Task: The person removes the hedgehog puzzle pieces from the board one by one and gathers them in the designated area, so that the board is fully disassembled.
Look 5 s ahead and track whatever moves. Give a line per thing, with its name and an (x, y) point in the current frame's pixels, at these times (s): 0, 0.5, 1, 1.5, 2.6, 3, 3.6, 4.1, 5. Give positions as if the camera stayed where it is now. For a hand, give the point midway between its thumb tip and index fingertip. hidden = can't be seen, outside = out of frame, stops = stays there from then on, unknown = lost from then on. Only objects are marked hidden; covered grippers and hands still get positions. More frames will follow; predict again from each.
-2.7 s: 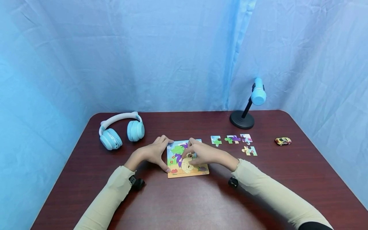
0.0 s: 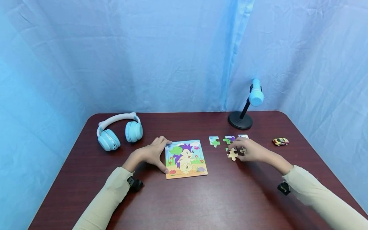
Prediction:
right hand: (235, 152) (237, 152) (237, 151) (237, 151) (196, 155) (184, 158) (180, 160) stops

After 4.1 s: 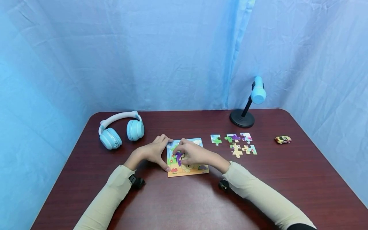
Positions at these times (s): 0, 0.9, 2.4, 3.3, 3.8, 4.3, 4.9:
green and purple edge puzzle piece: (176, 158) (177, 157) (209, 151) (219, 150) (220, 150) (220, 150) hidden
right hand: (181, 158) (180, 156) (211, 151) (221, 150) (222, 150) (219, 151) (208, 157)

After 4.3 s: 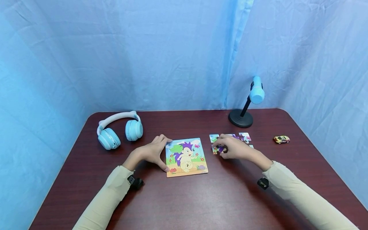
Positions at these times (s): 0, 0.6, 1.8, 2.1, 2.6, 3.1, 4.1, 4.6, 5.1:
right hand: (218, 151) (207, 157) (199, 164) (199, 164) (198, 165) (198, 166) stops

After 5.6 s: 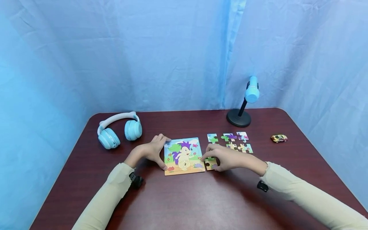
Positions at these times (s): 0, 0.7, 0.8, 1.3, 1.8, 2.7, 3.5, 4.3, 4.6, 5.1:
orange and green corner puzzle piece with grey rock: (210, 164) (239, 162) (242, 162) (248, 163) (251, 162) hidden (251, 161) stops
right hand: (210, 164) (238, 162) (240, 162) (247, 163) (249, 162) (210, 162) (184, 166) stops

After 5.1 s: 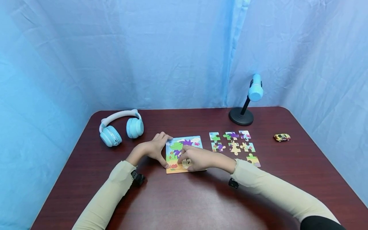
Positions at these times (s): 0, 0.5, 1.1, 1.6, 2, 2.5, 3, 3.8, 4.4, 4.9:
cream and orange hedgehog-feet puzzle piece: (185, 164) (184, 164) (185, 164) (193, 163) (211, 162) (231, 162) (237, 163) (238, 163) stops
right hand: (186, 167) (184, 166) (185, 166) (194, 165) (212, 163) (231, 163) (236, 163) (238, 163) (238, 163) (229, 161)

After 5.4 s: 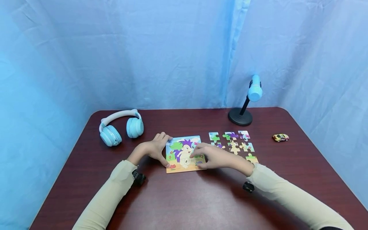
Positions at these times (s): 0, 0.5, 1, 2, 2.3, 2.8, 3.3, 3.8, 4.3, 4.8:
right hand: (197, 161) (180, 162) (178, 163) (177, 163) (178, 164) (178, 164) (179, 164) (181, 163) (179, 166) (177, 164)

